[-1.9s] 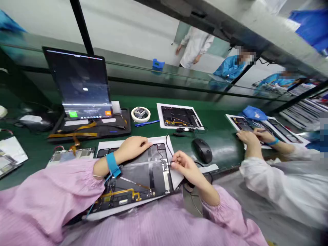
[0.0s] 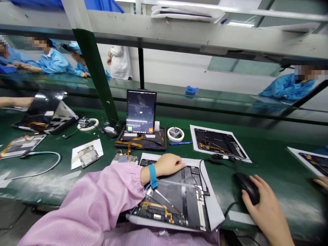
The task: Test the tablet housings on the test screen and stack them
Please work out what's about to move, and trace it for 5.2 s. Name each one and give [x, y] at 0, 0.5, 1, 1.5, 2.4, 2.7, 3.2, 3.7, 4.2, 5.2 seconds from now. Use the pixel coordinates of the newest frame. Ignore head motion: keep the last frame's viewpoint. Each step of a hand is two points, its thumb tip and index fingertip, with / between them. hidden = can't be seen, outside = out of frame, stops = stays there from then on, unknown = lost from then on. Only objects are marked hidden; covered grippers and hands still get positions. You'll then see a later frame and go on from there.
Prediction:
black tablet housing on white sheet: [174, 195] [174, 195] [170, 195] [171, 195] [165, 193] [165, 193] [165, 193] [165, 193] [165, 193] [165, 187]
blue pen: [181, 143] [181, 143] [181, 143] [181, 143] [224, 175] [219, 187] [218, 186] [178, 150] [172, 145] [172, 145]
orange flex ribbon cable: hidden hidden hidden hidden [145, 174] hidden hidden hidden [150, 179] [150, 156]
left hand: [186, 165]/[179, 168] [186, 165]/[178, 169] [187, 165]/[179, 169] [186, 164]/[182, 165] [138, 130]/[132, 126] [160, 185]/[156, 179] [157, 186]/[151, 179] [154, 180]/[152, 181] [150, 177]/[152, 181] [154, 156]/[153, 157]
right hand: [243, 190]/[248, 176] [243, 190]/[247, 177] [207, 193]/[201, 195] [202, 170]/[200, 173] [206, 170]/[206, 168] [201, 180]/[204, 181] [200, 181]/[202, 184] [189, 150]/[186, 148] [177, 138]/[173, 131] [171, 162]/[175, 157]

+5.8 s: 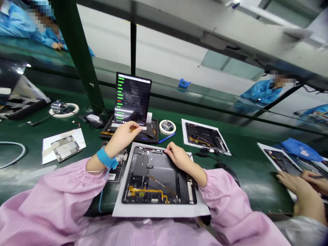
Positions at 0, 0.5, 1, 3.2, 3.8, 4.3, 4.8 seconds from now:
black tablet housing on white sheet: [159, 175] [178, 92] [155, 107] stops
black tablet housing on white sheet: [205, 137] [205, 137] [205, 137] [150, 171] [159, 177] stops
orange flex ribbon cable: [140, 128] hidden hidden hidden hidden [148, 165] [148, 167]
left hand: [142, 127]/[139, 130] [144, 135]/[147, 135] [144, 138]/[147, 138] [137, 131]/[136, 137] [147, 155]/[147, 156] [145, 163]/[146, 165] [144, 166]/[146, 167]
right hand: [165, 151]/[167, 153] [189, 95]/[188, 97] unknown

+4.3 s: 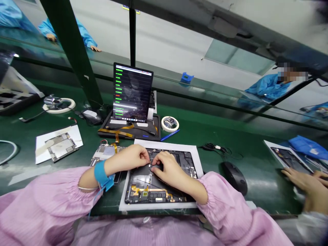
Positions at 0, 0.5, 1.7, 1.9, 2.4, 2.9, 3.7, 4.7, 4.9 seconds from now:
orange flex ribbon cable: [150, 164] [150, 167] [144, 163] [141, 164] [141, 164] [141, 164] hidden hidden hidden
black USB cable: hidden hidden hidden [212, 181] [207, 185] [207, 188] [213, 201] [208, 207] [206, 208]
left hand: [147, 163]/[148, 164] [146, 166]/[147, 167] [153, 168]/[149, 168] [143, 145]/[135, 150] [136, 144]/[130, 149] [138, 143]/[134, 146] [163, 154]/[158, 153] [171, 153]/[165, 153] [171, 151]/[166, 153]
right hand: [153, 169]/[154, 165] [153, 167]/[154, 166] [205, 168]/[201, 160] [214, 180]/[212, 180] [205, 188]/[207, 193] [200, 188]/[202, 181] [208, 206]/[207, 201] [203, 207]/[199, 199] [200, 206]/[197, 201]

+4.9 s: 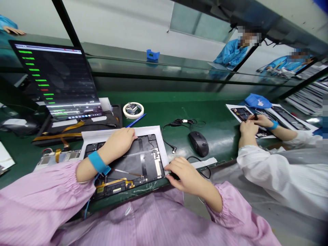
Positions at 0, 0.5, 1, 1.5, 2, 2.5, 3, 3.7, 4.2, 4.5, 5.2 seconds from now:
black tablet housing on white sheet: [128, 167] [126, 167] [128, 169] [129, 173] [130, 173] [131, 171] [135, 168] [129, 175] [131, 174] [132, 168] [132, 168]
black USB cable: [173, 175] [171, 176] [172, 176] [171, 158] [171, 159] [168, 159] [170, 157] [170, 160] [170, 159] [171, 157] [169, 153]
left hand: [136, 136]/[132, 139] [136, 131]/[134, 136] [139, 134]/[135, 141] [145, 142]/[140, 144] [146, 143]/[140, 144] [147, 145]/[141, 143] [149, 148]/[141, 141] [147, 147]/[139, 144] [147, 147]/[138, 144] [140, 139]/[137, 134] [54, 95]/[51, 96]
right hand: [168, 176]/[165, 172] [164, 180]/[164, 177] [170, 182]/[165, 182] [172, 158]/[167, 157] [172, 158]/[166, 157] [170, 162]/[163, 158] [170, 159]/[164, 156] [172, 160]/[170, 159] [169, 159]/[167, 158] [169, 160]/[165, 157] [169, 160]/[166, 153]

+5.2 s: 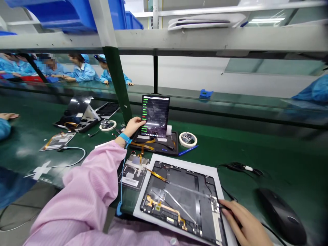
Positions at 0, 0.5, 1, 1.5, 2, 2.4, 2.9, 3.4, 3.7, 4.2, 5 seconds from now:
black tablet housing on white sheet: [180, 198] [180, 198] [180, 198] [180, 198] [184, 200] [176, 202] [176, 202] [176, 203] [176, 204] [176, 205] [183, 200]
black computer mouse: [281, 215] [281, 215] [281, 215] [281, 215] [281, 215] [281, 215] [281, 215] [281, 215] [281, 215] [277, 212] [271, 206]
black USB cable: [222, 206] [223, 206] [222, 205] [222, 205] [226, 208] [231, 238] stops
left hand: [146, 122]/[143, 122] [151, 123]/[146, 117] [147, 117]/[145, 112] [149, 110]/[138, 107] [205, 180]/[198, 178] [200, 175]/[192, 178] [200, 175]/[192, 178] [200, 174]/[191, 178] [200, 174]/[192, 178] [200, 174]/[192, 178] [201, 173]/[194, 175]
right hand: [225, 215]/[220, 203] [224, 214]/[219, 202] [224, 214]/[219, 203] [225, 214]/[220, 203] [228, 210]/[219, 208] [234, 211]/[228, 209] [249, 216]/[243, 208] [222, 207]/[223, 209] [216, 214]/[213, 197] [271, 212]/[276, 199] [266, 207]/[275, 193]

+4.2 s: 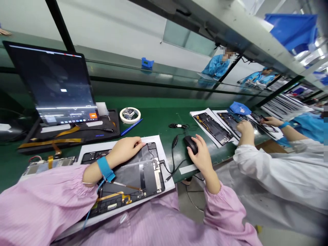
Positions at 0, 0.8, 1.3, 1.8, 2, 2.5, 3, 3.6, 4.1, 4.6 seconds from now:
black tablet housing on white sheet: [126, 179] [133, 170] [132, 170] [124, 177] [125, 177] [126, 179] [125, 179] [127, 178] [136, 172] [130, 170]
left hand: [144, 142]/[138, 148] [145, 141]/[140, 145] [144, 141]/[139, 145] [145, 145]/[138, 148] [145, 144]/[138, 148] [145, 144]/[138, 148] [145, 145]/[138, 148] [145, 144]/[138, 148] [131, 130]/[129, 121] [40, 115]/[43, 107]
right hand: [189, 146]/[191, 137] [187, 144]/[191, 134] [185, 145]/[187, 135] [156, 161]/[160, 167] [159, 159]/[162, 167] [189, 144]/[178, 146] [162, 159]/[161, 158] [159, 166]/[158, 152] [160, 162]/[160, 152] unknown

